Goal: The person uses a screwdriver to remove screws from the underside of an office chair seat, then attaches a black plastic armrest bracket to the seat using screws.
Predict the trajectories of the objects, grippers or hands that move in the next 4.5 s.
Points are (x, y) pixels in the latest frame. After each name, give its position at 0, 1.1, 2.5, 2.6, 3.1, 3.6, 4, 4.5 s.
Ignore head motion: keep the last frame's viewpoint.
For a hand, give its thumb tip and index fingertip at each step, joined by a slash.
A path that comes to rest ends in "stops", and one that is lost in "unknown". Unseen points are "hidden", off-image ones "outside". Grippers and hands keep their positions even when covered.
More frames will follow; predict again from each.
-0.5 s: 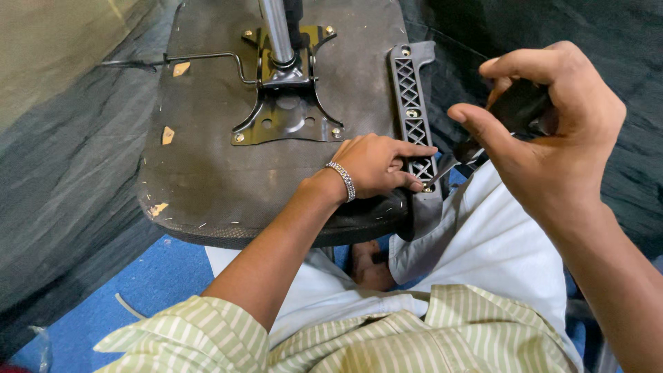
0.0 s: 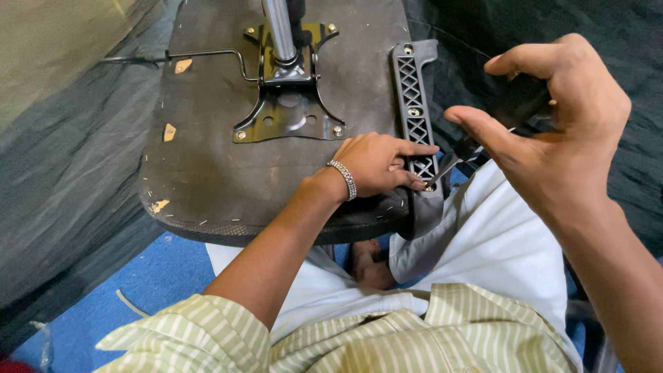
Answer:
right hand: (462, 112)/(497, 50) (481, 107)/(508, 56) (471, 118)/(493, 59) (457, 113)/(490, 59) (456, 118)/(486, 59) (465, 122)/(487, 57) (487, 118)/(501, 42) (484, 113)/(500, 43)

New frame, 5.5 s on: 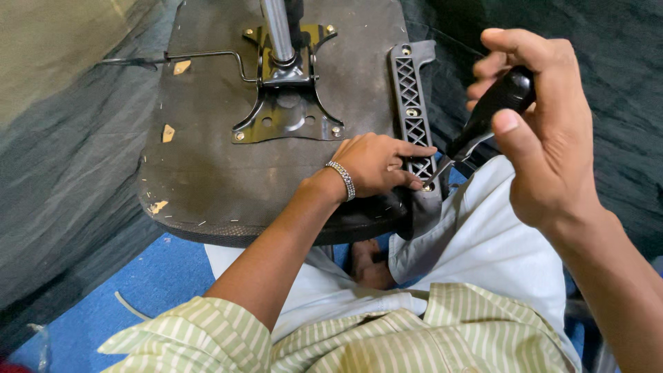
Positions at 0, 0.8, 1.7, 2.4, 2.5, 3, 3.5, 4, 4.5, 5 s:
black-handled screwdriver: (485, 120) (476, 119) (487, 120) (474, 122) (476, 124) (481, 119) (485, 118) (470, 122) (473, 118) (480, 118)
right hand: (477, 116)/(497, 45) (457, 112)/(475, 67) (497, 117)/(512, 38) (461, 134)/(479, 58) (455, 128)/(476, 63) (485, 122)/(488, 46) (442, 117)/(492, 53) (443, 128)/(473, 73) (482, 109)/(488, 47) (449, 91)/(484, 68)

